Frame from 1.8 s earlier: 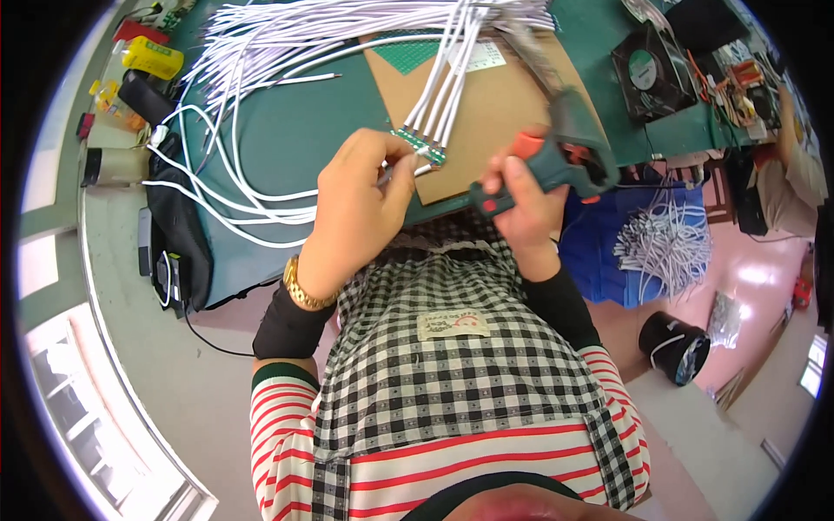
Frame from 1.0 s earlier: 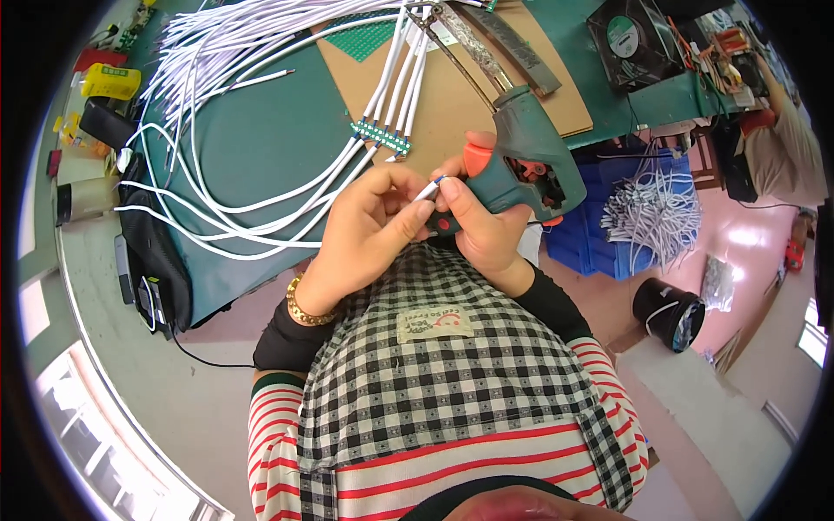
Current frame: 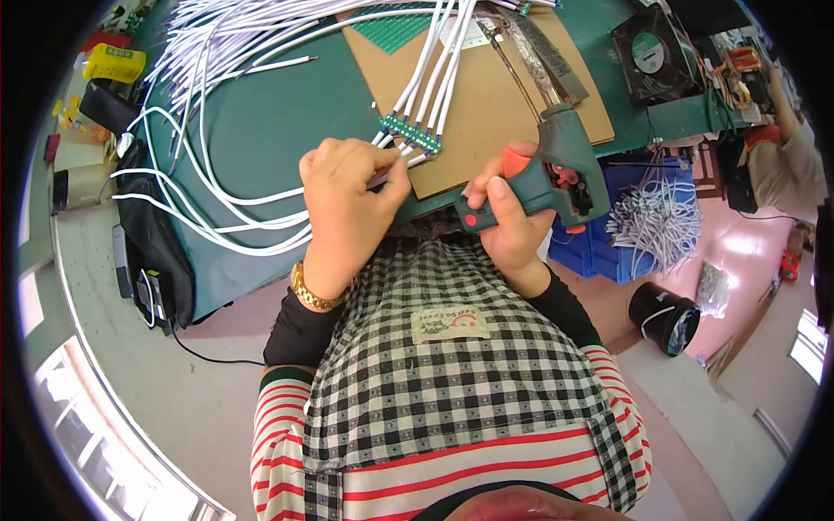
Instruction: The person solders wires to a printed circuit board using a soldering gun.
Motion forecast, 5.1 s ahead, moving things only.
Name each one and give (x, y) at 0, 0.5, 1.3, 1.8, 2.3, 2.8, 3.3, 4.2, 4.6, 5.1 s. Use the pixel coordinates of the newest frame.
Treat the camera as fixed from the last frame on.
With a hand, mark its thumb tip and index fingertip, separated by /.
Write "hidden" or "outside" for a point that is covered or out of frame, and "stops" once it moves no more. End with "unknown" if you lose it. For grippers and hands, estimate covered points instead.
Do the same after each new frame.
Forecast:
green soldering gun with orange trigger: (563, 154) (566, 181) (569, 194) (568, 198) (570, 198) (565, 201) (536, 228) (534, 230) stops
right hand: (492, 182)/(511, 144) (509, 210)/(525, 174) (514, 225)/(528, 189) (512, 226)/(529, 192) (515, 228)/(531, 192) (506, 232)/(524, 195) (492, 270)/(494, 233) (500, 274)/(493, 249) (499, 276)/(496, 264) (497, 273)/(496, 261)

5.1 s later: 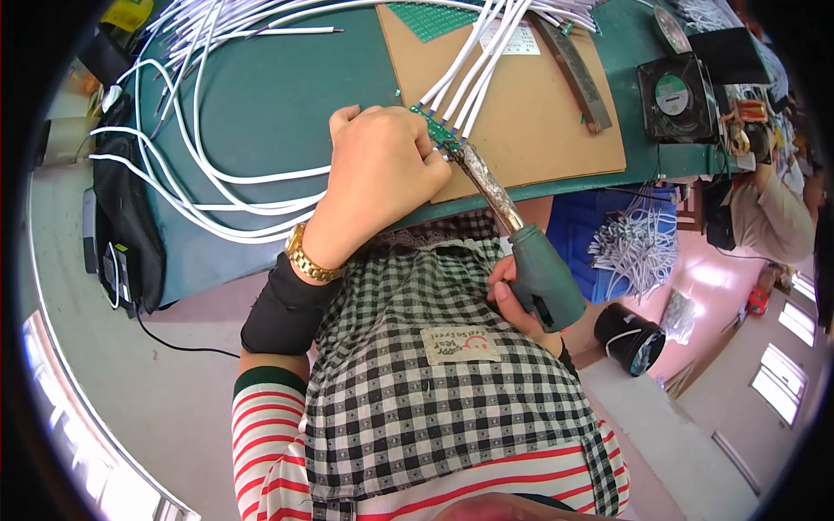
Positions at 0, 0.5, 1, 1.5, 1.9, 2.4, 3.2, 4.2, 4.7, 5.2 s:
green soldering gun with orange trigger: (532, 250) (563, 254) (586, 259) (591, 264) (602, 272) (598, 271) (588, 235) (522, 57) stops
green circuit board strip with attached white cables: (438, 133) (438, 133) (431, 133) (419, 133) (457, 143) outside (433, 118) (440, 122) (432, 112) (424, 107)
left hand: (429, 158)/(412, 163) (428, 152)/(411, 154) (421, 173)/(412, 155) (345, 182)/(345, 157) (383, 188)/(364, 157) outside (400, 145)/(374, 152) (405, 116)/(399, 114) (423, 112)/(409, 120) (408, 113)/(400, 119)
right hand: (495, 288)/(495, 276) (513, 287)/(526, 257) (531, 287)/(551, 254) (537, 286)/(554, 257) (549, 286)/(569, 262) (546, 285)/(567, 261) (543, 258)/(561, 231) (476, 89)/(470, 64) (474, 98)/(471, 70) (469, 99)/(466, 70)

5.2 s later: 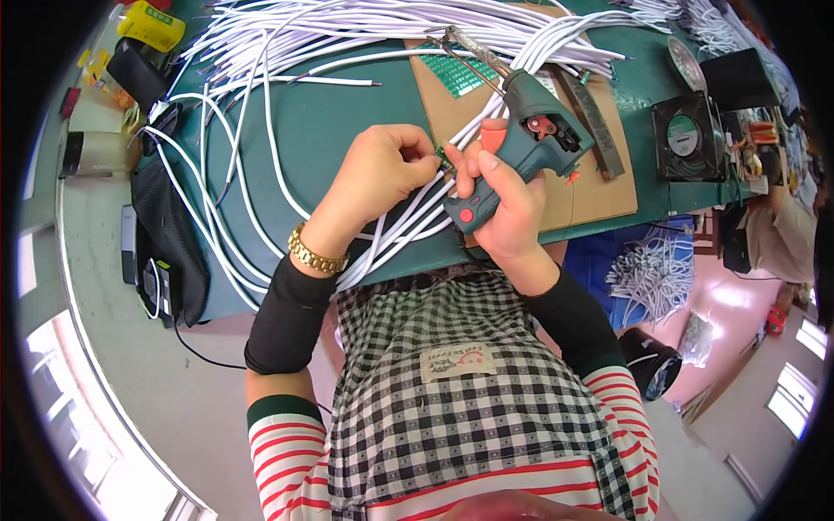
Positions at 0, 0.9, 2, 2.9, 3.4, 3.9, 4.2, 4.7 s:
green soldering gun with orange trigger: (530, 109) (528, 114) (523, 252) (524, 269) (555, 267) (562, 257) (564, 254) (559, 252)
green circuit board strip with attached white cables: (448, 164) (432, 166) (419, 184) (415, 187) (421, 187) (425, 182) (425, 183) (432, 181)
left hand: (434, 161)/(427, 166) (406, 168)/(401, 176) (389, 182)/(385, 185) (386, 188)/(381, 192) (389, 185)/(384, 189) (393, 190)/(380, 179) (400, 199)/(399, 188) (413, 190)/(404, 191)
right hand: (488, 154)/(485, 124) (473, 163)/(480, 122) (492, 299)/(499, 289) (493, 304)/(494, 286) (509, 302)/(511, 266) (520, 297)/(525, 250) (518, 298)/(520, 254) (520, 298)/(518, 256)

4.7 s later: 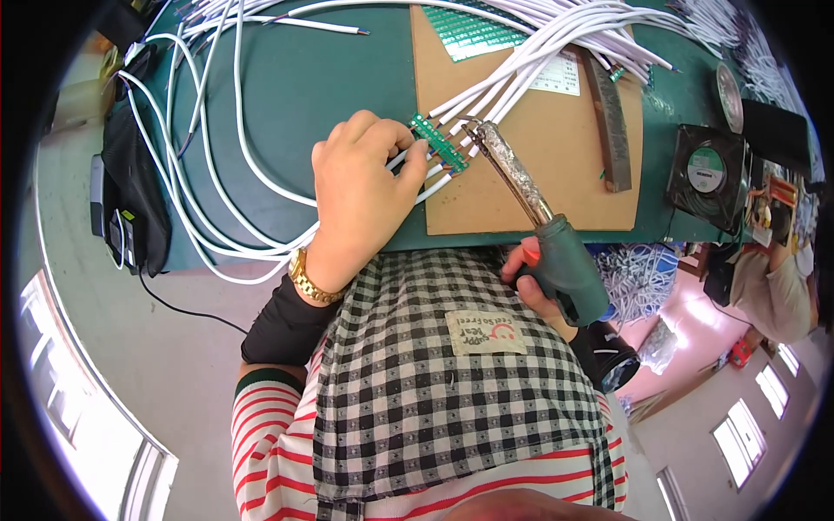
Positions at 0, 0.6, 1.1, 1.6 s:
right hand: (511, 283)/(517, 240) (515, 284)/(515, 271) (514, 287)/(516, 272) (529, 281)/(531, 266)

